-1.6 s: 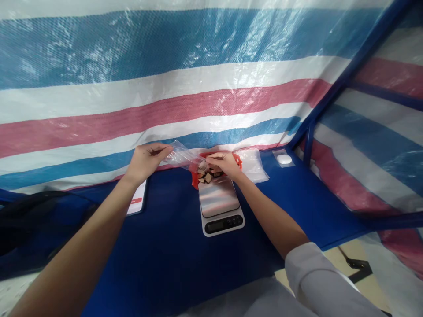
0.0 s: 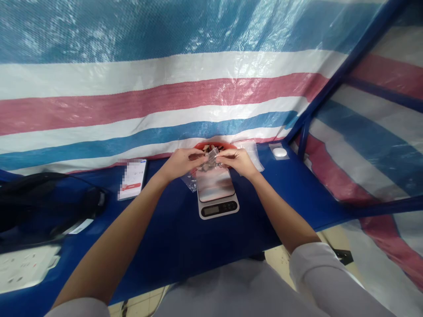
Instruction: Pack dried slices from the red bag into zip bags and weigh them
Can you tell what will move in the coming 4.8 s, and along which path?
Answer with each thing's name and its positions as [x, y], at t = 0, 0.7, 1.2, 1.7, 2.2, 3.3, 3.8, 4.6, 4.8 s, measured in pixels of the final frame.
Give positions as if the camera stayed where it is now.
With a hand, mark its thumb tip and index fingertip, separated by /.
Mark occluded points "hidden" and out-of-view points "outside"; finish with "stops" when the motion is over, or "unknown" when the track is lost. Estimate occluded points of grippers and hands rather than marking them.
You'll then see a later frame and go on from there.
clear zip bag: [202, 170] [215, 176] [242, 171] [252, 154] [249, 155] [249, 159] [251, 157] [247, 158] [247, 158]
left hand: [208, 159]/[208, 157] [215, 163]/[215, 165] [236, 166]/[236, 169] [247, 162]/[249, 158] [253, 173]/[250, 171] [255, 177]/[251, 168] [255, 173]/[253, 169] [184, 186]/[183, 177] [186, 189]/[184, 178]
right hand: [216, 159]/[214, 159] [228, 161]/[226, 160] [249, 152]/[247, 155] [256, 137]/[256, 140] [249, 141]/[249, 142] [240, 155]/[233, 152] [245, 148]/[239, 145] [238, 183]/[233, 176] [238, 183]/[233, 175]

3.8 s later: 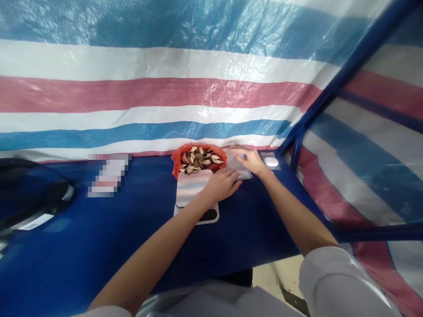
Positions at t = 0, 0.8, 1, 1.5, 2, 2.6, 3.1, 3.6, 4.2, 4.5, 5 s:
clear zip bag: [239, 165] [234, 165] [234, 165] [234, 165] [234, 165] [234, 165] [234, 165] [234, 165] [230, 167] [233, 169] [202, 176]
left hand: [241, 182]/[240, 177] [162, 189]/[164, 179] [165, 192]/[166, 180] [166, 192]/[166, 179] unknown
right hand: [234, 154]/[228, 150] [222, 191]/[219, 183] [222, 191]/[219, 182] [222, 191]/[219, 182] [222, 191]/[219, 182] [222, 190]/[218, 182] [231, 168]/[228, 163] [228, 168]/[226, 162] [234, 164]/[233, 164] [241, 161]/[241, 160] [215, 166]/[215, 166]

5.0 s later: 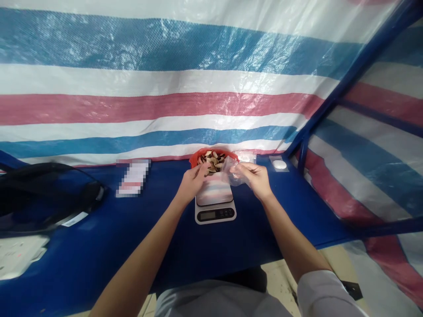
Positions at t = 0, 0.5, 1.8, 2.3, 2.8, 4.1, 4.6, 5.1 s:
clear zip bag: [231, 172] [214, 178] [194, 176] [190, 177] [192, 175] [198, 167] [196, 171] [194, 166]
left hand: [209, 164]/[212, 167] [209, 168]/[208, 172] [195, 164]/[193, 167] [194, 160]/[191, 163] [199, 162]/[197, 170] [211, 179]/[200, 152] [208, 173]/[202, 154] [209, 179]/[202, 154]
right hand: [236, 165]/[233, 167] [225, 169]/[221, 169] [203, 160]/[201, 159] [204, 162]/[203, 167] [202, 166]/[201, 169] [204, 163]/[202, 167] [207, 157]/[204, 157] unknown

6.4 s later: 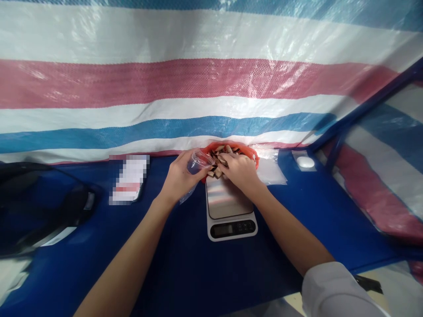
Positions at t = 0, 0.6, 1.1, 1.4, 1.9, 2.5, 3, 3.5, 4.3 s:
clear zip bag: [196, 172] [199, 173] [204, 178] [204, 179] [205, 182] [202, 181] [188, 176] stops
handful of dried slices: [223, 162] [225, 159] [222, 161] [217, 164] [209, 178] [199, 194] [186, 187] stops
left hand: [210, 167]/[204, 155] [214, 170]/[209, 154] [220, 179]/[218, 158] [223, 179]/[220, 162] [224, 181]/[223, 163] [220, 178]/[216, 157] [205, 170]/[201, 152] stops
right hand: [219, 161]/[221, 158] [223, 157]/[220, 151] [223, 164]/[218, 151] [220, 170]/[213, 159] unknown

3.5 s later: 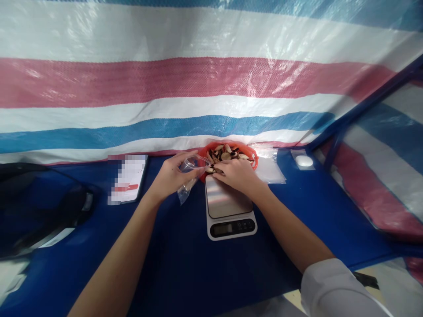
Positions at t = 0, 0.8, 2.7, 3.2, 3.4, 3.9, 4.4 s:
clear zip bag: [188, 176] [188, 177] [200, 181] [197, 176] [201, 177] [211, 177] [227, 179]
handful of dried slices: [217, 169] [214, 166] [208, 174] hidden hidden hidden hidden
pinch of dried slices: hidden hidden hidden [226, 156] [225, 158] [216, 172] hidden
left hand: [206, 170]/[202, 152] [206, 170]/[202, 152] [220, 179]/[217, 157] [212, 171]/[204, 149] [216, 174]/[209, 151] [224, 179]/[222, 155] [222, 187]/[216, 162]
right hand: [215, 171]/[218, 170] [214, 165]/[214, 166] [217, 171]/[209, 169] [232, 160]/[226, 157] [228, 165]/[221, 161] [214, 176]/[212, 177] [244, 173]/[240, 172]

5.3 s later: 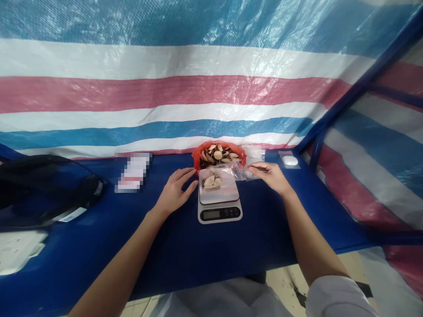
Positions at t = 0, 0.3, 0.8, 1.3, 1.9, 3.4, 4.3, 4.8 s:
left hand: [197, 182]/[198, 171] [189, 188]/[190, 176] [191, 191]/[190, 177] [191, 191]/[189, 176] [199, 182]/[201, 172] [223, 157]/[223, 159] [212, 156]/[212, 159] [207, 161]/[208, 163]
right hand: [248, 170]/[245, 168] [246, 185]/[242, 175] [245, 188]/[240, 179] [244, 187]/[240, 178] [248, 171]/[244, 167] [236, 160]/[233, 156] [230, 156]/[228, 157] [228, 160]/[227, 162]

